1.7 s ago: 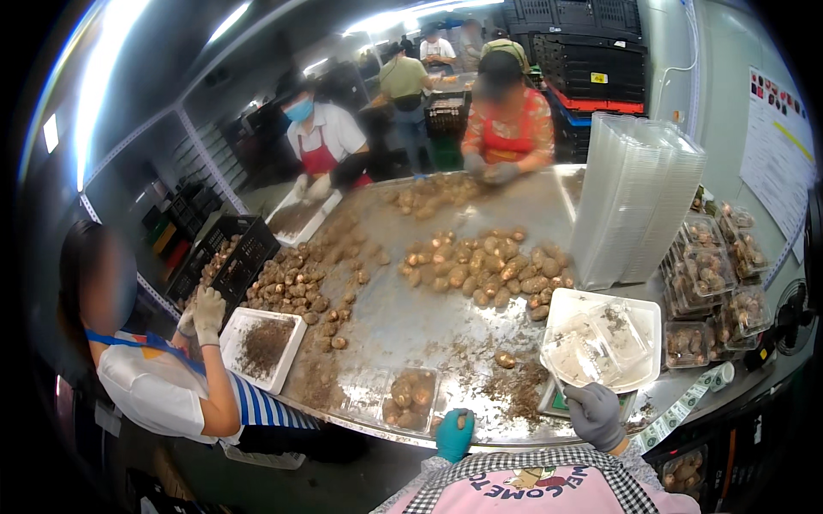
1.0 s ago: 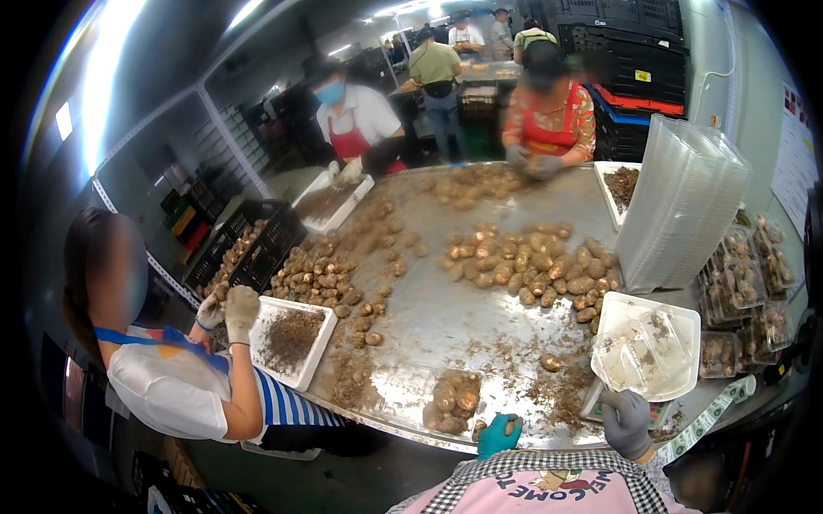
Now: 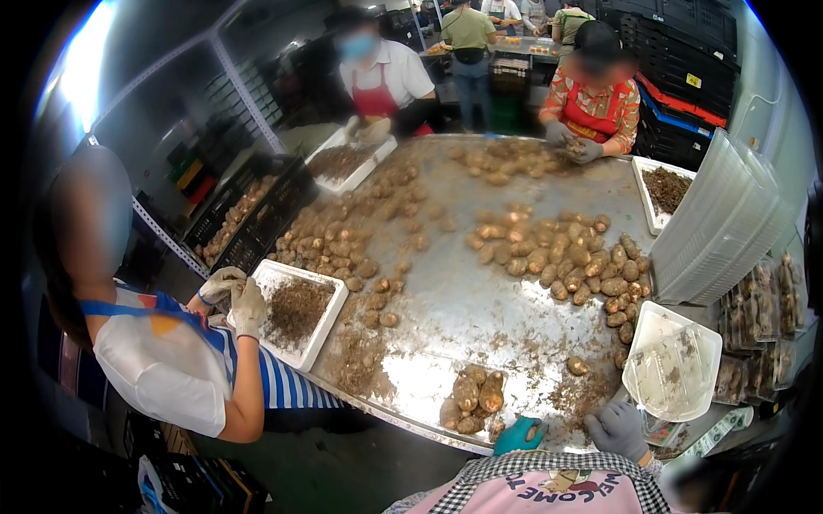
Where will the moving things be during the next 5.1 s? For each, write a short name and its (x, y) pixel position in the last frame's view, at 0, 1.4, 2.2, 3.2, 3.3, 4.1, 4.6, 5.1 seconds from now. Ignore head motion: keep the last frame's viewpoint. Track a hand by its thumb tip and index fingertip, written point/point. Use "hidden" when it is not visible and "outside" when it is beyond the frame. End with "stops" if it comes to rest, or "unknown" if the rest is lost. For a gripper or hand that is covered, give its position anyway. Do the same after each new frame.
clear plastic clamshell container: (670, 370) (687, 386) (682, 385) (683, 377) (681, 379) (689, 386) (689, 385) (676, 377)
small round taro: hidden hidden (525, 430) (515, 416) (515, 413) (513, 416) (623, 373) (682, 380)
small brown taro: hidden hidden (533, 416) hidden hidden hidden hidden (686, 387)
left hand: (547, 429)/(540, 422) (553, 410)/(544, 398) (525, 397)/(536, 406) (525, 415)/(514, 404) (524, 414)/(513, 403) (520, 414)/(510, 402) (624, 374)/(614, 347) (642, 360)/(646, 342)
right hand: (586, 421)/(593, 419) (641, 439)/(647, 432) (674, 440)/(681, 421) (674, 414)/(677, 408) (668, 417)/(672, 409) (671, 432)/(674, 430) (676, 433)/(672, 431) (668, 400)/(652, 415)

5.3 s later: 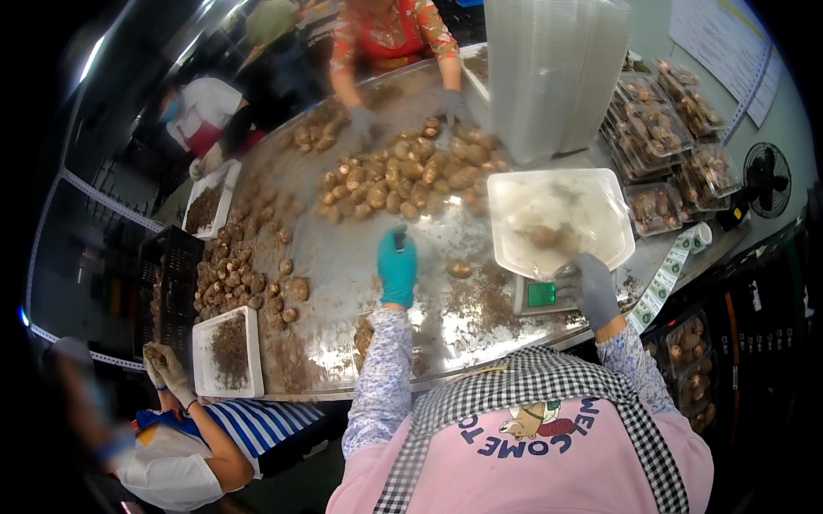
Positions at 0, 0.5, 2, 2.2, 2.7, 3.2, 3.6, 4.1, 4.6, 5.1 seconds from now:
large oval taro: hidden hidden (457, 301) (467, 305) (475, 300) (460, 307) (463, 316) (463, 315) (449, 331) (377, 379)
left hand: (414, 238)/(407, 225) (439, 234)/(414, 216) (462, 310)/(453, 282) (453, 309)/(451, 295) (454, 313)/(445, 291) (453, 323)/(444, 293) (461, 330)/(451, 297) (466, 327)/(459, 299) (426, 330)/(438, 315) (360, 354)/(372, 362)
right hand: (579, 253)/(570, 261) (562, 281)/(549, 301) (473, 314)/(467, 281) (474, 316)/(467, 289) (493, 313)/(485, 290) (474, 321)/(466, 294) (471, 297)/(472, 291) (477, 314)/(474, 304) (471, 326)/(468, 317) (449, 344)/(459, 338)

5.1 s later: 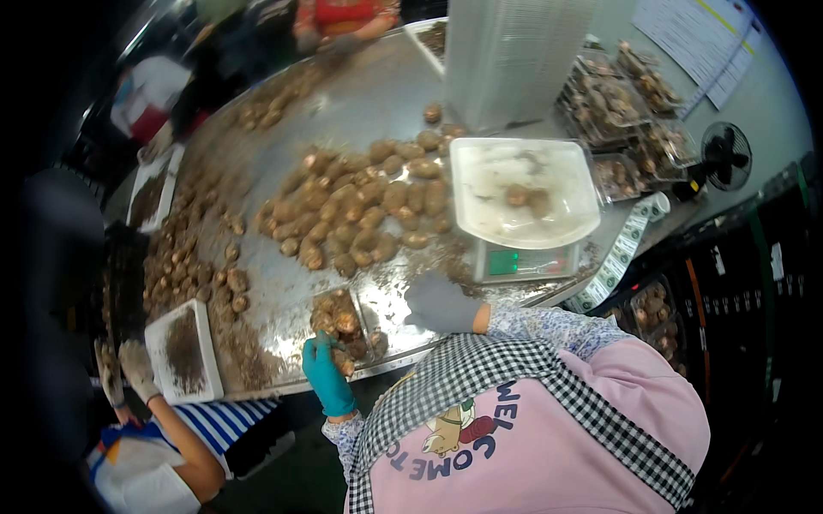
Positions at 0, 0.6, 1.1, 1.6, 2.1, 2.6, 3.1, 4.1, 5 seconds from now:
large oval taro: (341, 361) (424, 266) (549, 212) stops
long brown taro: hidden hidden hidden hidden (410, 235) (453, 253) (532, 170) (505, 180) (505, 180)
brown taro: hidden hidden hidden hidden hidden hidden hidden (403, 232) (538, 197)
left hand: (320, 335)/(333, 343) (441, 276)/(430, 253) (451, 185)/(436, 159) (401, 199)/(391, 178) (422, 258)/(395, 214) (435, 251)/(450, 238) (471, 260)/(472, 238) (411, 248)/(383, 220) (427, 262)/(428, 256)
right hand: (413, 318)/(422, 311) (569, 214)/(552, 232) (571, 217)/(560, 230) (498, 255)/(495, 271) (463, 247)/(457, 234) (500, 227)/(502, 225) (523, 191)/(539, 161) (437, 259)/(432, 220) (538, 210)/(540, 180)

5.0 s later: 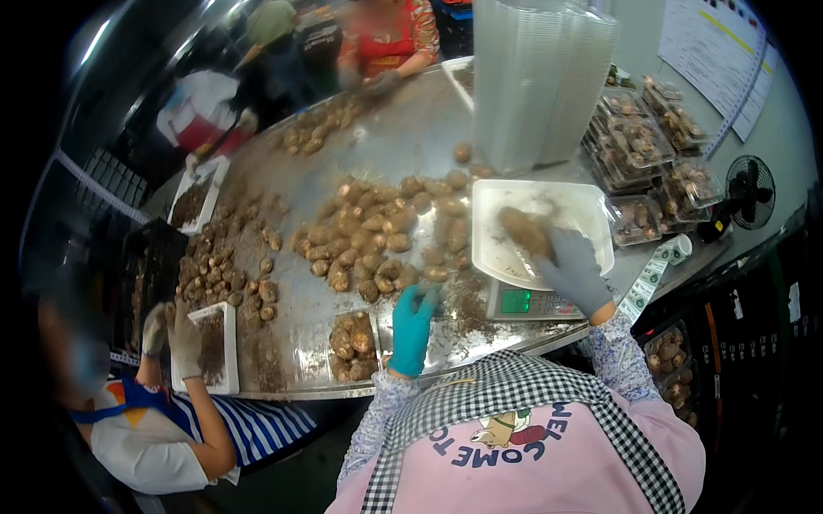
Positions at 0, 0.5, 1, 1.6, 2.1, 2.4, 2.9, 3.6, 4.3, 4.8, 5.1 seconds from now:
pale-tipped taro: hidden (382, 259) (458, 285) (536, 208) stops
oval brown taro: hidden hidden hidden hidden hidden (424, 271) (450, 308) (551, 239) stops
slender taro: hidden hidden hidden hidden hidden hidden hidden hidden hidden (446, 300) (455, 318)
left hand: (438, 298)/(441, 292) (393, 271)/(394, 256) (447, 293)/(449, 275) (434, 309)/(437, 297) (411, 278)/(406, 264) (427, 287)/(415, 260) (438, 320)/(445, 285) (433, 311)/(437, 300) (421, 294)/(424, 275) (452, 309)/(441, 287) (458, 331)/(452, 304)
right hand: (546, 254)/(548, 225) (497, 286)/(493, 276) (467, 309)/(463, 274) (577, 207)/(578, 196) (489, 320)/(482, 313) (488, 316)/(482, 307) (469, 320)/(468, 288) (590, 242)/(600, 225) (513, 345)/(505, 334) (485, 322)/(486, 306) (458, 320)/(461, 311)

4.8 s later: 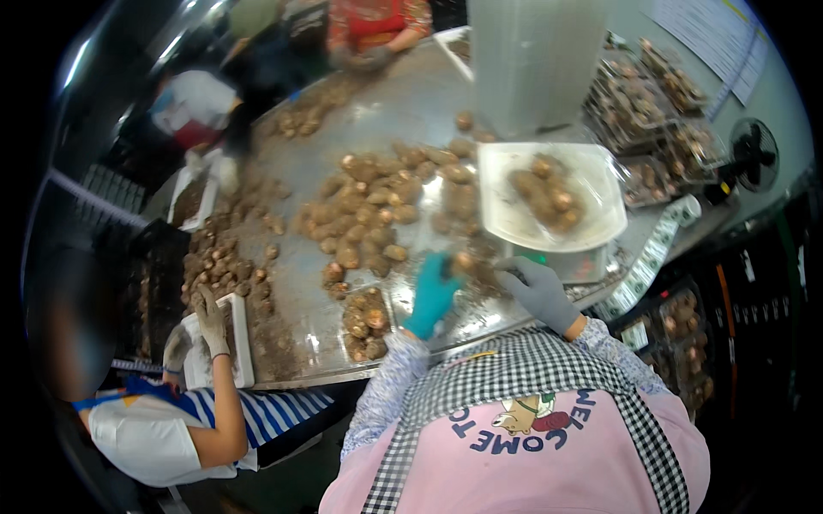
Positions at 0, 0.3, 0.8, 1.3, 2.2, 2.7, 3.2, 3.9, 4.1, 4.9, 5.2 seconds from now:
slender taro: (460, 265) (472, 283) (469, 288) (478, 309) (578, 187) (578, 187) (578, 187) (578, 187) (578, 187) hidden hidden
small pale-tipped taro: hidden hidden hidden hidden hidden hidden hidden (459, 238) (496, 220) (541, 176) (541, 176)
left hand: (467, 275)/(454, 252) (475, 297)/(468, 268) (467, 284)/(459, 273) (466, 297)/(478, 305) (459, 301)/(463, 294) (502, 306)/(507, 284) (441, 295)/(443, 287) (450, 235)/(464, 225) (508, 225)/(500, 213) (409, 253)/(401, 231) (413, 240)/(405, 226)
right hand: (503, 285)/(503, 269) (475, 284)/(477, 276) (480, 302)/(482, 299) (480, 318)/(471, 290) (611, 233)/(615, 224) (518, 318)/(503, 305) (520, 309)/(514, 296) (512, 310)/(505, 300) (514, 310)/(509, 301) (575, 298)/(571, 285) (631, 240)/(622, 233)

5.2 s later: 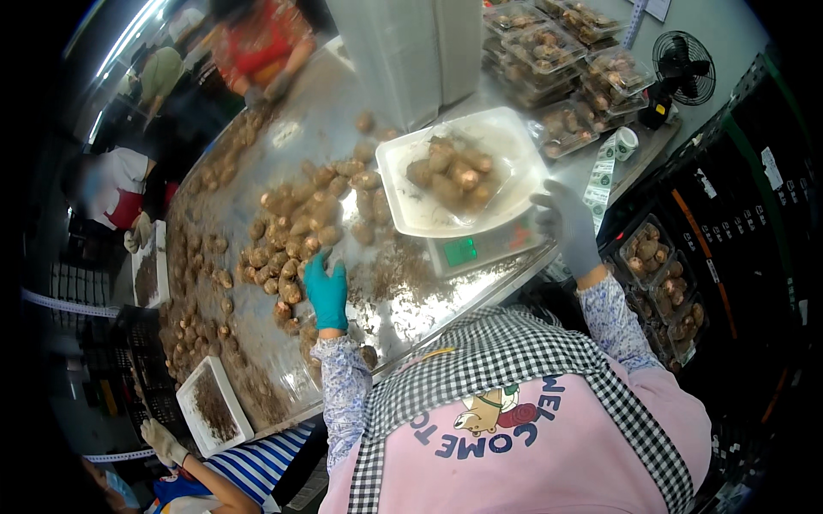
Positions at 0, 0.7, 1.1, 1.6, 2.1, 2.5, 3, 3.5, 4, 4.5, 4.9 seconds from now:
clear plastic clamshell container: (469, 170) (454, 175) (459, 175) (468, 169) (471, 166) (475, 166) (511, 157) (622, 247) (681, 380) (684, 356) hidden
left hand: (339, 262)/(328, 251) (399, 178)/(404, 150) (405, 167)/(411, 159) (426, 195)/(428, 189) (424, 194)/(424, 179) (433, 196)/(436, 188) (465, 226)/(463, 210) (559, 304)/(563, 289) (534, 245)/(535, 242) (514, 239)/(517, 236) (437, 258)/(439, 253)
right hand: (555, 196)/(545, 189) (503, 219)/(504, 204) (488, 210)/(480, 213) (526, 184)/(525, 179) (528, 191)/(523, 186) (531, 182)/(528, 183) (598, 172)/(588, 166) (620, 288)/(610, 257) (654, 397)/(673, 391) (671, 380)/(675, 378) (672, 218)/(673, 207)

